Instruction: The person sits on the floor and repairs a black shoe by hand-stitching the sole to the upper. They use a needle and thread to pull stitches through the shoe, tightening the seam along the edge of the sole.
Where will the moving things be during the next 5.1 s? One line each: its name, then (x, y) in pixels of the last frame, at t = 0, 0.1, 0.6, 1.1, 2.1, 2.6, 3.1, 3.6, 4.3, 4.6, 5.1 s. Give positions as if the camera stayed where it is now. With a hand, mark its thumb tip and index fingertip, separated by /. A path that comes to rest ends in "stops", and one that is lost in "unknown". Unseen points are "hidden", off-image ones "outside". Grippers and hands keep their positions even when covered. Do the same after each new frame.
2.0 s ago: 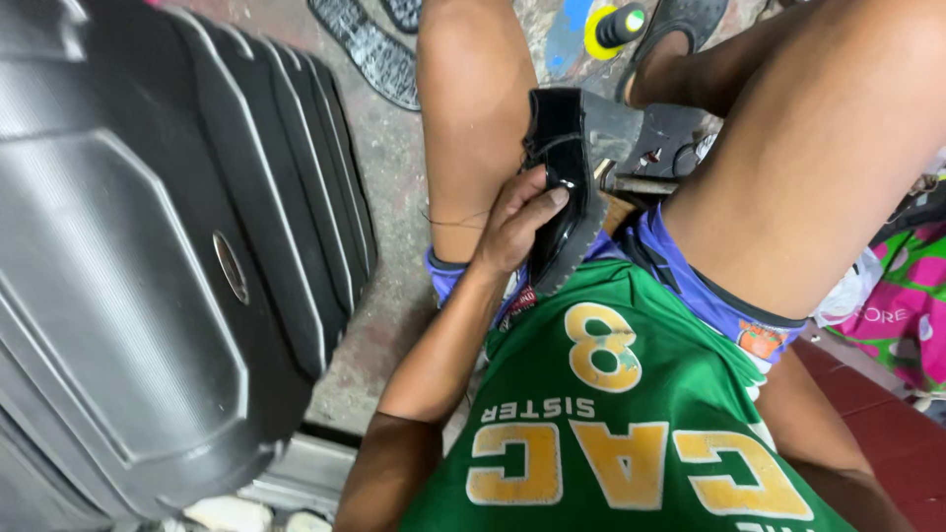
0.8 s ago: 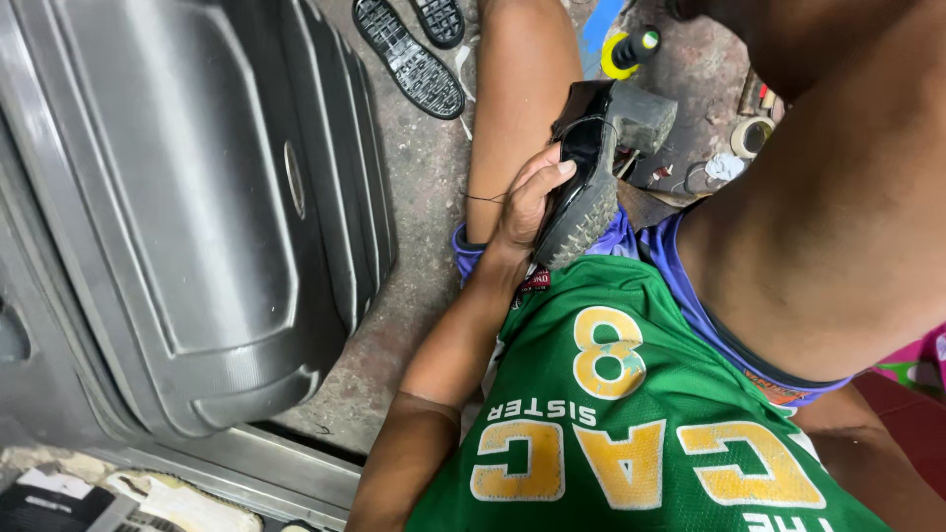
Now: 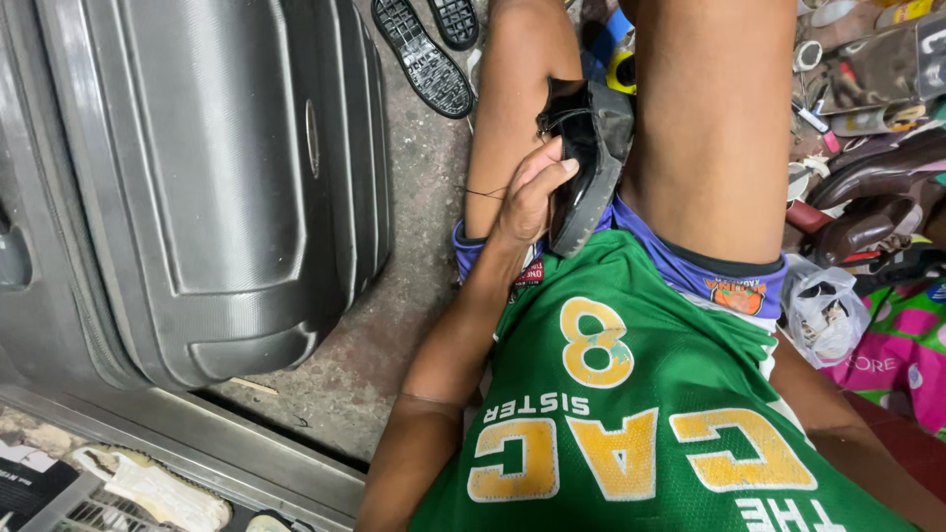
black patent heeled shoe: (590, 160) (593, 165) (602, 169) (612, 179) (623, 157) (649, 133) (641, 135) (623, 135) (640, 127) (636, 132) (636, 134)
wooden-handled stitching awl: hidden hidden hidden hidden hidden (732, 204) (718, 202) (704, 200) (704, 202) (698, 203) (705, 198)
black sewing thread: (480, 192) (484, 198) (494, 195) (506, 199) (542, 167) (575, 131) (565, 124) (553, 124) (564, 115) stops
left hand: (573, 164)/(597, 147) (582, 172)/(606, 157) (592, 180)/(614, 169) (591, 187)/(618, 167) (604, 182)/(622, 165) (651, 166)/(642, 171) (641, 155)/(636, 157) (613, 141)/(626, 133) (642, 147)/(632, 150) (637, 151)/(630, 153) (632, 142)/(633, 145)
right hand: (723, 278)/(726, 294) (717, 283)/(720, 299) (684, 287)/(688, 302) (713, 246)/(715, 263) (754, 198)/(729, 209) (702, 183)/(691, 158) (676, 178)/(688, 174) (685, 177)/(686, 178) (681, 190)/(686, 184) (673, 195)/(677, 189) (697, 181)/(704, 166)

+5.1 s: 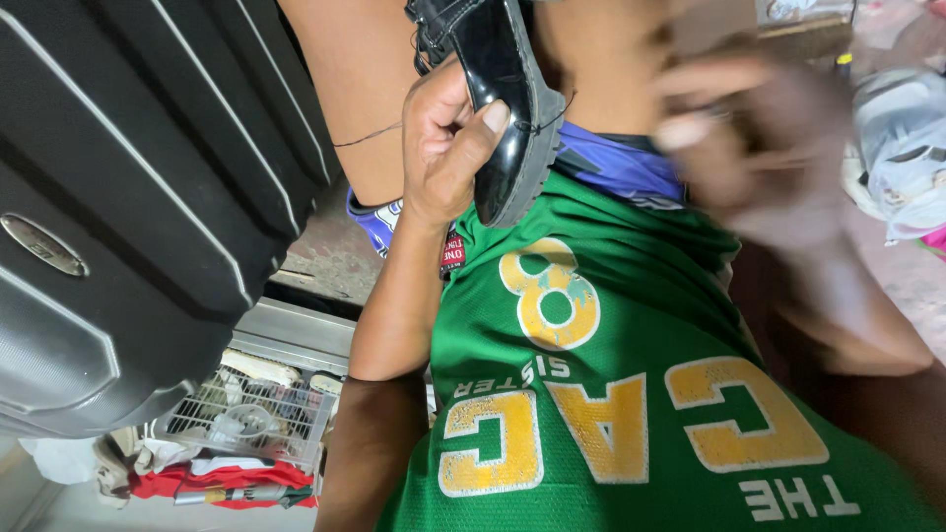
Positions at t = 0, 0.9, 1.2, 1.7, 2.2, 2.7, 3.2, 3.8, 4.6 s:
black patent heeled shoe: (510, 86) (520, 90) (518, 86) (539, 84) (540, 78) (536, 82) (522, 87) stops
wooden-handled stitching awl: (655, 153) (678, 126) (644, 126) (654, 105) (686, 118) (652, 160) (662, 138) hidden hidden
black sewing thread: (370, 136) (372, 137) (371, 132) (387, 124) stops
left hand: (500, 114)/(517, 99) (513, 115)/(532, 98) (521, 116)/(524, 109) (548, 111)/(539, 111) (547, 94)/(524, 113) (544, 96)/(514, 116) (523, 95)/(514, 110) (516, 89)/(519, 104) (519, 92)/(524, 105)
right hand: (631, 137)/(638, 107) (653, 109)/(651, 72) (591, 144)/(599, 138) (631, 103)/(635, 137) (634, 118)/(647, 131) (598, 166)/(599, 163) (632, 153)/(627, 138) (607, 155)/(606, 145) (683, 116)/(679, 88)

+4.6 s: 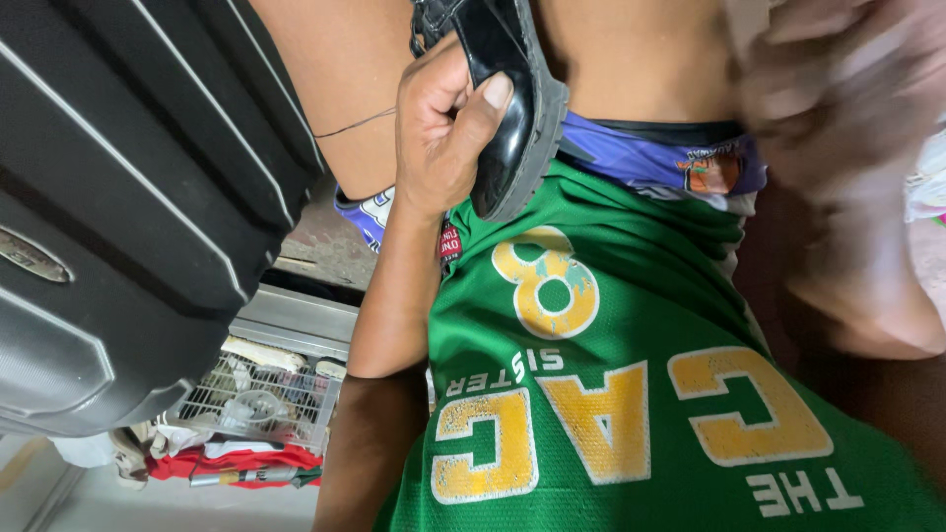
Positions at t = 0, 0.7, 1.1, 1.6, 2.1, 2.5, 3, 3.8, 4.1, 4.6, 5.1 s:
black patent heeled shoe: (510, 71) (494, 75) (495, 78) (504, 84) (495, 87) (500, 86) (504, 87) (487, 86) (492, 88) (452, 103) (496, 91)
wooden-handled stitching awl: hidden (614, 124) (635, 92) (673, 41) (580, 130) (625, 118) (635, 127) (605, 119) (624, 141) (579, 149) (629, 118)
black sewing thread: (356, 123) (340, 123) (408, 115) (368, 116) (366, 122) (367, 121) (370, 112) (360, 116) (361, 118) (335, 125) (353, 126)
left hand: (499, 83)/(508, 94) (482, 113)/(450, 138) (368, 116)/(359, 115) (506, 123)/(479, 168) (498, 119)/(468, 165) (509, 125)/(484, 162) (523, 115)/(513, 135) (482, 115)/(505, 108) (484, 116)/(505, 124) (407, 115)/(439, 79) (484, 118)/(505, 107)
right hand: (684, 100)/(679, 69) (568, 133)/(583, 115) (594, 105)/(599, 81) (628, 70)/(625, 95) (577, 106)/(582, 106) (603, 141)/(602, 125) (611, 146)/(599, 145) (559, 175)/(569, 126) (587, 179)/(596, 175) (526, 158)/(530, 126) (600, 159)/(603, 157)

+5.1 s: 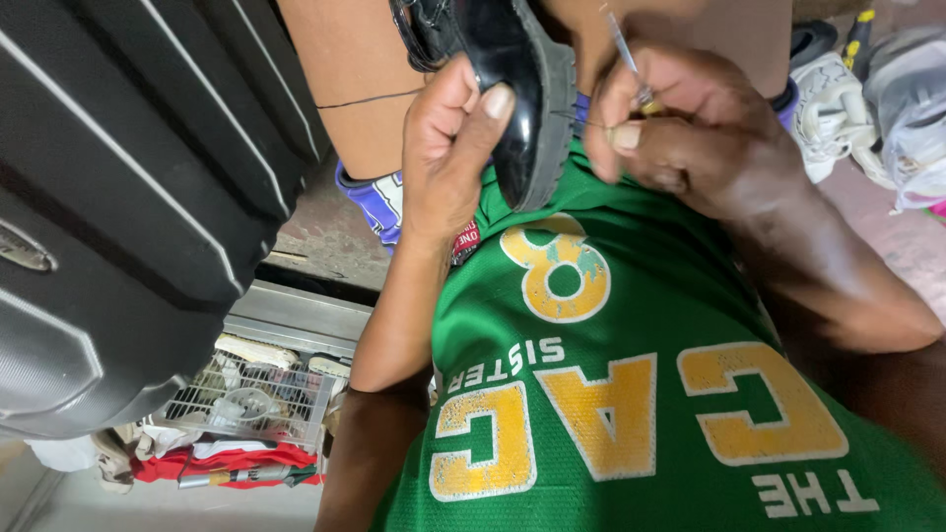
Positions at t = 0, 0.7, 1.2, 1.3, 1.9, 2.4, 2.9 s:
black patent heeled shoe: (510, 71) (513, 61) (517, 54) (516, 52) (524, 59) (518, 55) (542, 58)
wooden-handled stitching awl: (645, 95) (684, 85) hidden hidden hidden (613, 74) (646, 1)
black sewing thread: (368, 99) (376, 94) (378, 83) (377, 85) (378, 85) (354, 92) (399, 77)
left hand: (499, 96)/(518, 88) (517, 71)/(529, 65) (519, 66)/(531, 59) (519, 65)/(531, 58) (498, 61)/(517, 76) (495, 75)/(469, 95) (330, 83)/(331, 125)
right hand: (615, 137)/(618, 135) (667, 95)/(651, 92) (629, 113)/(611, 97) (632, 112)/(611, 97) (668, 92)/(665, 72) (620, 70)/(583, 60) (582, 39)/(604, 14)

